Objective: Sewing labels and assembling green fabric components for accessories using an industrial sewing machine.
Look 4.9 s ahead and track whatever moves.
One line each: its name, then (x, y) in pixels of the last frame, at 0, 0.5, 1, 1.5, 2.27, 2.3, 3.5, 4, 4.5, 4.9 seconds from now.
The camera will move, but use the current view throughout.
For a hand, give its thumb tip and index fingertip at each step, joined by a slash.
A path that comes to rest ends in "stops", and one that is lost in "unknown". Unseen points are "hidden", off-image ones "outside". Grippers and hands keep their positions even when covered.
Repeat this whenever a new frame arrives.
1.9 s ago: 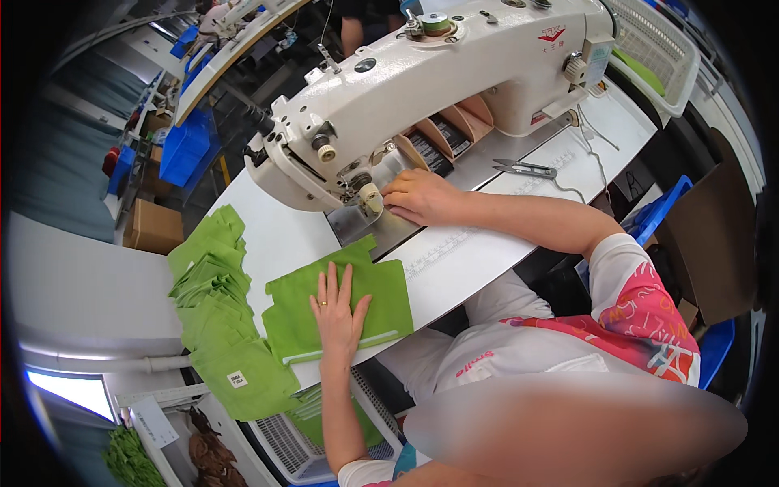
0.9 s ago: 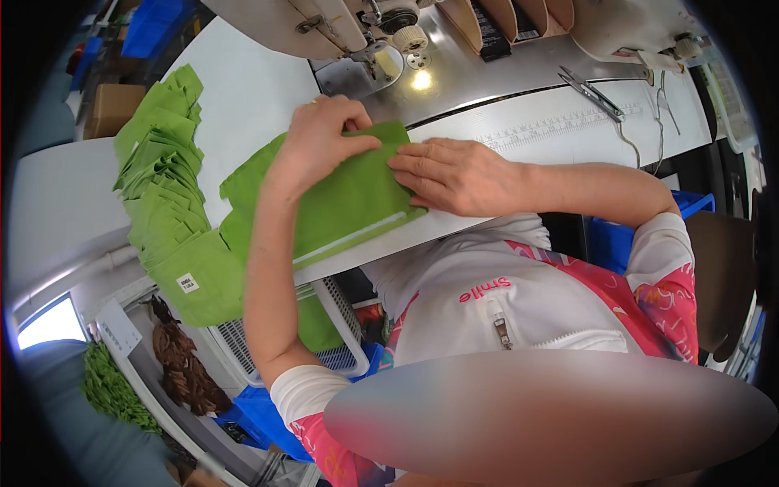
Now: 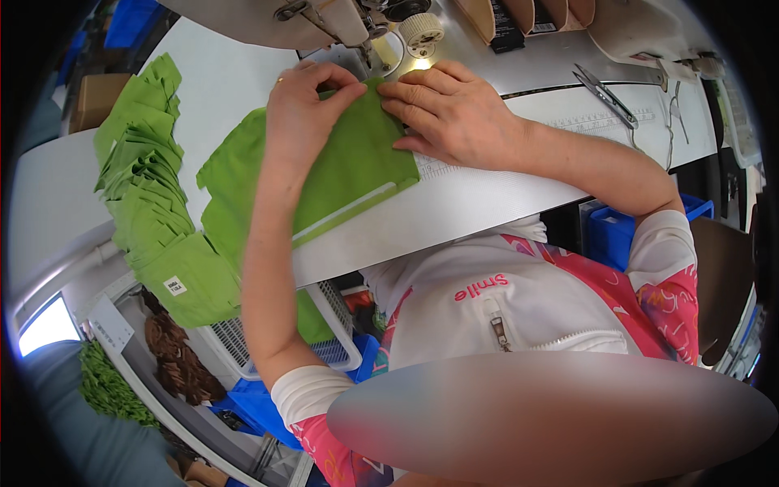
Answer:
green fabric pouch with white zipper: (319, 168) (312, 149) (311, 147) (303, 145) (288, 147) (289, 147) (288, 155) (294, 147) (290, 134) (271, 117)
left hand: (356, 89)/(349, 87) (357, 64)/(343, 59) (357, 56)/(343, 55) (395, 163)/(389, 143) (366, 153)/(363, 124) (365, 150)/(363, 123) (375, 159)/(380, 138) (373, 165)/(389, 153) (374, 143)/(393, 127) (366, 105)/(380, 89)
right hand: (408, 139)/(394, 104) (400, 118)/(395, 83) (401, 109)/(387, 74) (457, 143)/(436, 117) (388, 151)/(380, 155) (385, 150)/(381, 156) (403, 128)/(395, 152) (424, 101)/(402, 86) (419, 90)/(396, 79) (419, 91)/(397, 81)

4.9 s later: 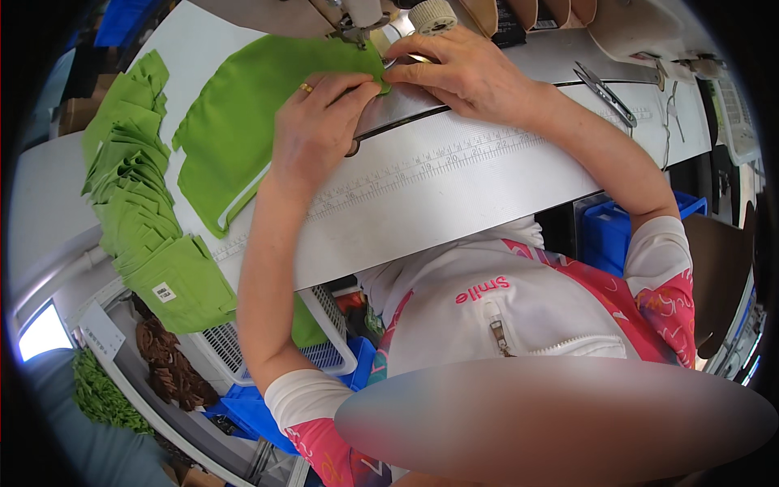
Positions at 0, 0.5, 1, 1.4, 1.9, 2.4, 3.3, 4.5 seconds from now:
green fabric pouch with white zipper: (262, 112) (247, 105) (244, 106) (235, 103) (228, 103) (224, 100) (328, 209) (360, 213)
left hand: (362, 100)/(377, 83) (356, 73)/(367, 60) (347, 75)/(360, 59) (340, 61)/(358, 46) (337, 62)/(354, 46) (346, 71)/(357, 58) (401, 227)/(344, 169) (412, 209)/(393, 189)
right hand: (417, 86)/(395, 76) (400, 59)/(390, 50) (400, 63)/(387, 53) (405, 54)/(391, 45) (405, 54)/(391, 46) (402, 57)/(393, 47) (389, 168)/(379, 144) (411, 197)/(385, 186)

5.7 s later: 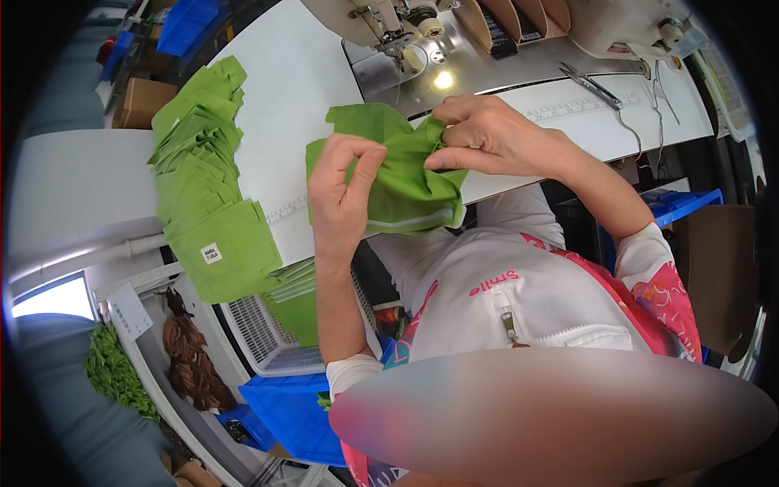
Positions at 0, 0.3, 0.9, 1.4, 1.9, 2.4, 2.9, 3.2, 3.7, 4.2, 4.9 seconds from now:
green fabric pouch with white zipper: (392, 173) (387, 182) (382, 198) (389, 205) (386, 206) (323, 172) (358, 114) (354, 110) (349, 109) (339, 106) (304, 74)
left hand: (377, 150)/(372, 147) (398, 165)/(390, 155) (378, 172)/(373, 169) (376, 178)/(370, 174) (365, 182)/(362, 178) (333, 124)/(331, 123) (397, 71)/(388, 58) (396, 67)/(384, 44) (380, 62)/(373, 50) (395, 112)/(404, 99) (369, 73)/(375, 62)
right hand: (442, 171)/(458, 150) (438, 169)/(444, 161) (434, 196)/(463, 182) (449, 169)/(442, 168) (446, 171)/(440, 172) (398, 191)/(382, 176) (439, 119)/(436, 108) (441, 114)/(440, 107) (433, 109)/(422, 101) (444, 109)/(426, 102) (452, 87)/(431, 77)

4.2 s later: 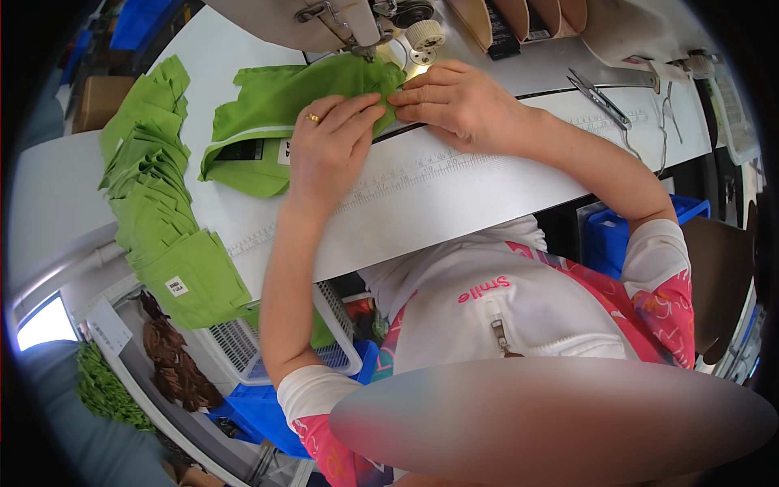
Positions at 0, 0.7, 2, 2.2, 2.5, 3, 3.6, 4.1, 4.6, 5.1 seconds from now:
green fabric pouch with white zipper: (298, 119) (253, 81) (352, 180) (373, 188) (356, 191) (335, 186) (361, 199) (356, 194) (357, 200) (357, 207)
left hand: (367, 122)/(378, 108) (334, 74)/(342, 59) (415, 191)/(389, 175) (404, 210)/(385, 196) (348, 204)/(335, 184) (337, 200)/(325, 186) (347, 204)/(338, 181) (341, 201)/(335, 188) (343, 206)/(336, 194) (334, 208)/(327, 190)
right hand: (427, 119)/(406, 112) (438, 91)/(412, 79) (415, 187)/(422, 190) (410, 192)/(421, 190) (445, 163)/(452, 154) (422, 198)/(397, 183) (416, 212)/(443, 178) (426, 187)/(432, 171) (423, 193)/(427, 184) (431, 184)/(424, 176)

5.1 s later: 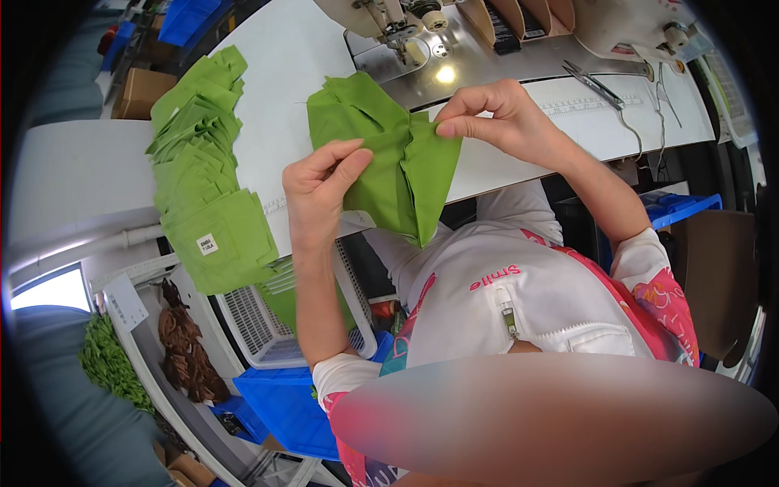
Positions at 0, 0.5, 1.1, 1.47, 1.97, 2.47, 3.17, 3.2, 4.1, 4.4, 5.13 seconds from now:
green fabric pouch with white zipper: (385, 152) (302, 171) (356, 114) (352, 108) (351, 101) (332, 85) (325, 51) (330, 49) (324, 159) (312, 183) (322, 184)
metal thread snips: (594, 84) (594, 84) (594, 84) (594, 84) (594, 84) (594, 84) (594, 84) (594, 84) (594, 84) (594, 84) (398, 88)
left hand: (365, 154)/(361, 141) (304, 116)/(301, 108) (399, 66)/(389, 57) (397, 59)/(388, 40) (377, 56)/(369, 43) (402, 95)/(406, 83) (358, 52)/(362, 38) (343, 45)/(345, 30) (281, 202)/(269, 192) (287, 269)/(279, 262) (301, 267)/(292, 260)
right hand: (443, 131)/(439, 130) (381, 178)/(354, 166) (444, 119)/(430, 107) (442, 110)/(443, 104) (438, 104)/(429, 95) (442, 94)/(425, 86) (454, 80)/(434, 65) (454, 82)/(434, 65) (352, 136)/(341, 131) (482, 110)/(465, 88) (406, 94)/(409, 75)

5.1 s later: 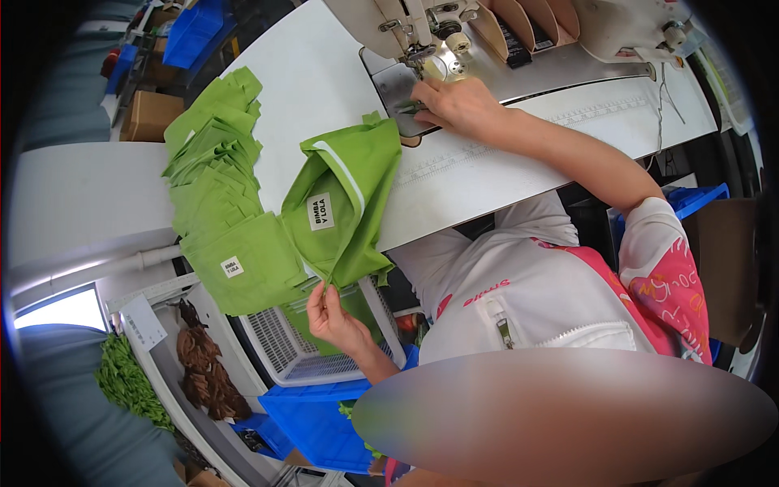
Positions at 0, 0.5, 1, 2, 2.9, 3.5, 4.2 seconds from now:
green fabric pouch with white zipper: (341, 205) (351, 200) (352, 205) (333, 440) stops
metal thread snips: (414, 108) (615, 90) stops
green fabric panel with white brand label: (241, 264) (241, 264) (241, 264) (241, 264) (253, 264) (345, 224) (499, 178)
green fabric panel with white zipper strip: hidden hidden hidden (342, 330) (340, 330) (356, 341) (469, 206)
left hand: (329, 288)/(319, 282) (326, 280)/(316, 271) (340, 264)/(288, 246) (341, 301)/(336, 301) (334, 314)/(332, 309) (328, 301)/(320, 290) (432, 162)/(426, 148)
right hand: (422, 114)/(423, 95) (363, 134)/(355, 122) (398, 120)/(403, 125) (562, 108)/(551, 92) (266, 196)/(264, 195) (378, 155)/(382, 159) (442, 118)/(451, 117)

